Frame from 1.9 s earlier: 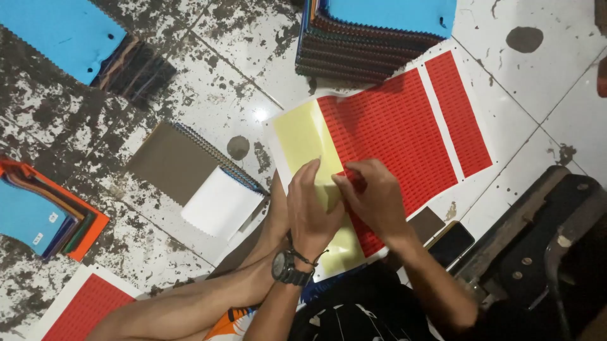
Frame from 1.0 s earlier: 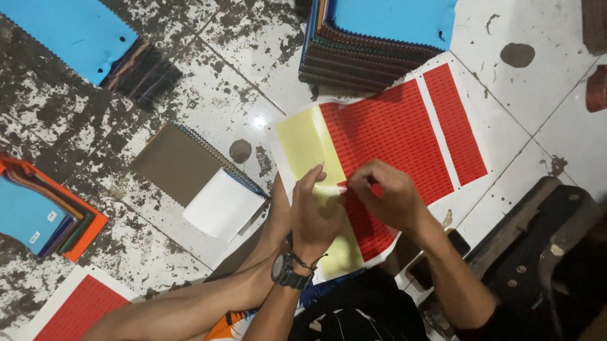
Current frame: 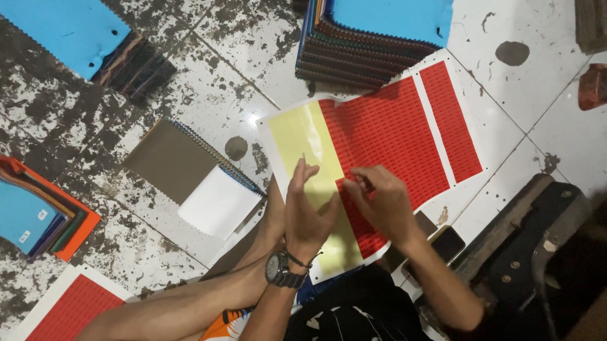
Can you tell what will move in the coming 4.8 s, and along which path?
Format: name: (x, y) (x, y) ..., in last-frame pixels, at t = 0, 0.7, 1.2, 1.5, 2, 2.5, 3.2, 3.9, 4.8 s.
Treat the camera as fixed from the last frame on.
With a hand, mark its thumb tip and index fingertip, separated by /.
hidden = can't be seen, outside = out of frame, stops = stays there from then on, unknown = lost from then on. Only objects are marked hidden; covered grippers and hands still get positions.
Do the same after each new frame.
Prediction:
small red sticker: hidden hidden hidden hidden hidden hidden hidden (316, 175) (86, 207)
small red sticker: hidden hidden hidden (345, 194) (337, 185) (325, 176) (308, 164) hidden hidden
left hand: (338, 190)/(302, 159) (337, 191)/(312, 159) (342, 194)/(311, 160) (342, 199)/(310, 166) (346, 201)/(321, 163) (342, 200)/(310, 162) (338, 203)/(305, 167) (336, 206)/(299, 170) (105, 244)/(152, 218)
right hand: (345, 186)/(351, 176) (333, 185)/(345, 176) (337, 190)/(344, 186) (350, 198)/(345, 195) (359, 200)/(341, 193) (344, 193)/(351, 184) (348, 196)/(349, 197) (311, 185)/(338, 217) (183, 222)/(172, 217)

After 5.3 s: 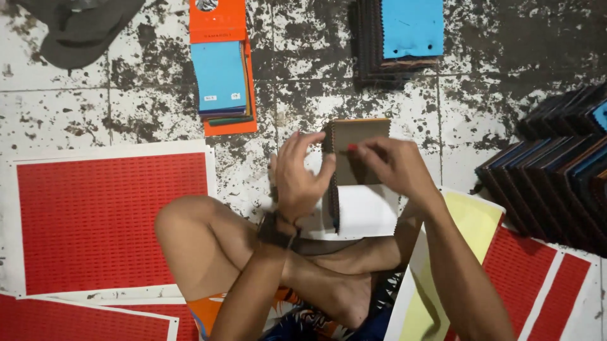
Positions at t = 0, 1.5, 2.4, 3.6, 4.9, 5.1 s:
small red sticker: (353, 148) (343, 125) hidden hidden hidden hidden
small red sticker: hidden hidden (328, 130) (341, 126) hidden hidden
left hand: (332, 157)/(325, 136) (333, 153)/(342, 134) (310, 143)/(310, 113) (314, 150)/(328, 135) (301, 143)/(303, 107) (307, 143)/(309, 106)
right hand: (360, 152)/(357, 152) (360, 119)/(360, 111) (355, 149)/(356, 149) (349, 132)/(349, 134) (356, 152)/(354, 150) (350, 145)/(345, 135)

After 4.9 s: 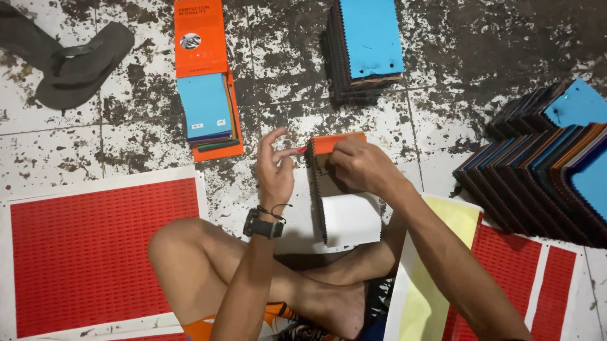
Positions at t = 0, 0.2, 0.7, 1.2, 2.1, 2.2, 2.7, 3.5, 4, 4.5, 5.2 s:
small red sticker: (302, 150) (309, 155) (322, 144) (319, 142) hidden hidden hidden hidden hidden hidden hidden
small red sticker: hidden hidden hidden hidden hidden (290, 151) (323, 153) (318, 143) hidden hidden hidden
left hand: (284, 161)/(282, 127) (290, 160)/(288, 126) (294, 156)/(300, 128) (299, 162)/(316, 150) (276, 160)/(280, 133) (277, 157)/(270, 128) (301, 145)/(300, 124) (303, 163)/(313, 150) (305, 161)/(316, 146) (294, 161)/(302, 146) (298, 161)/(314, 148)
right hand: (337, 165)/(334, 163) (328, 158)/(324, 150) (329, 145)/(327, 149) (328, 148)/(329, 151) (330, 144)/(333, 146) (332, 156)/(332, 158) (327, 157)/(325, 156) (325, 149)/(326, 149) (331, 145)/(333, 132) (338, 146)/(339, 147) (344, 156)/(337, 153)

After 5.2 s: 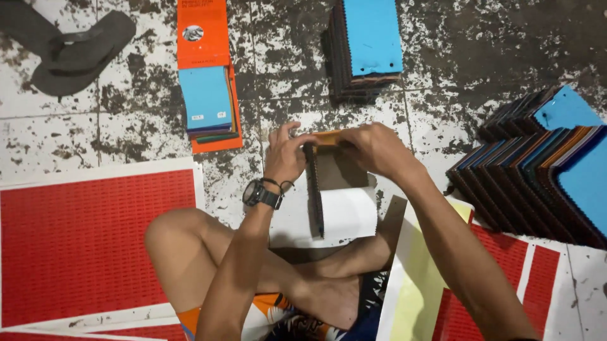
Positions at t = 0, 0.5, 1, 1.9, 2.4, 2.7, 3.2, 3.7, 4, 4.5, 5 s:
red sticker sheet with exposed yellow backing: (471, 277) (471, 277) (471, 277) (463, 284) (467, 282) (475, 285) (489, 288) (499, 291) (492, 290) (494, 290) (509, 294)
left hand: (298, 155)/(314, 142) (305, 151)/(316, 144) (344, 181)/(316, 168) (435, 310)/(458, 283) (427, 306)/(446, 269) (427, 303)/(447, 268) (434, 307)/(450, 274) (442, 319)/(447, 316) (440, 309)/(455, 280) (435, 308)/(446, 267) (451, 322)/(470, 285)
right hand: (345, 150)/(338, 147) (353, 230)/(349, 228) (377, 180)/(387, 172) (443, 298)/(450, 290) (438, 294)/(446, 292) (438, 292)/(451, 290) (449, 296)/(457, 295) (454, 330)/(452, 304) (434, 300)/(442, 295) (436, 300)/(444, 300) (468, 325)/(453, 309)

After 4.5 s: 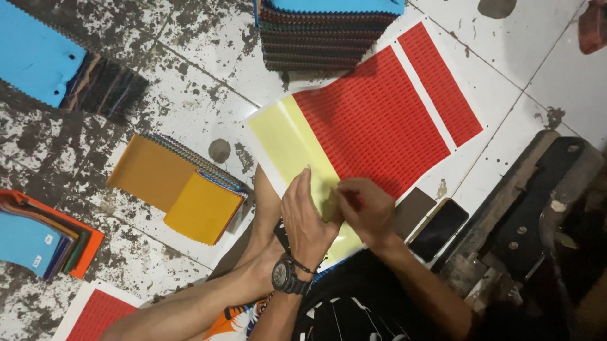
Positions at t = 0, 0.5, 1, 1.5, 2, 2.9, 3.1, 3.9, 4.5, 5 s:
small red sticker: hidden hidden hidden hidden hidden hidden hidden hidden (123, 229) (124, 183)
small red sticker: hidden hidden hidden hidden hidden hidden hidden (241, 169) (55, 229) hidden
left hand: (335, 202)/(306, 170) (342, 209)/(324, 170) (339, 203)/(313, 176) (344, 209)/(316, 179) (338, 209)/(309, 170) (341, 204)/(319, 168) (329, 199)/(310, 165) (293, 205)/(251, 178) (68, 258)/(114, 222) (129, 200)/(102, 194)
right hand: (333, 193)/(337, 188) (352, 200)/(340, 193) (337, 197)/(344, 186) (342, 200)/(342, 193) (352, 203)/(342, 194) (338, 199)/(344, 191) (332, 195)/(335, 192) (308, 199)/(295, 191) (142, 216)/(135, 212) (128, 182)/(135, 182)

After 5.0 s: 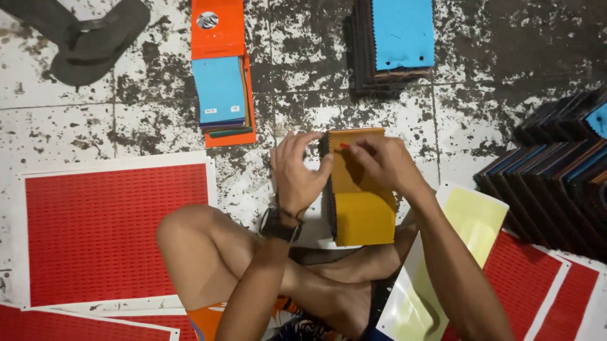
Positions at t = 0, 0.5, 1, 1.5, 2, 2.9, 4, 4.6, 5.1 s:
small red sticker: (344, 146) (336, 136) hidden hidden hidden hidden hidden hidden hidden
small red sticker: hidden hidden hidden (318, 132) (334, 146) (339, 135) hidden hidden hidden
left hand: (329, 156)/(320, 134) (331, 153)/(326, 141) (330, 157)/(333, 143) (320, 151)/(315, 125) (318, 151)/(323, 123) (314, 156)/(332, 143) (314, 151)/(317, 114) (307, 158)/(321, 142) (319, 151)/(336, 141)
right hand: (352, 150)/(348, 152) (343, 142)/(342, 143) (350, 142)/(356, 134) (343, 143)/(343, 135) (344, 152)/(342, 151) stops

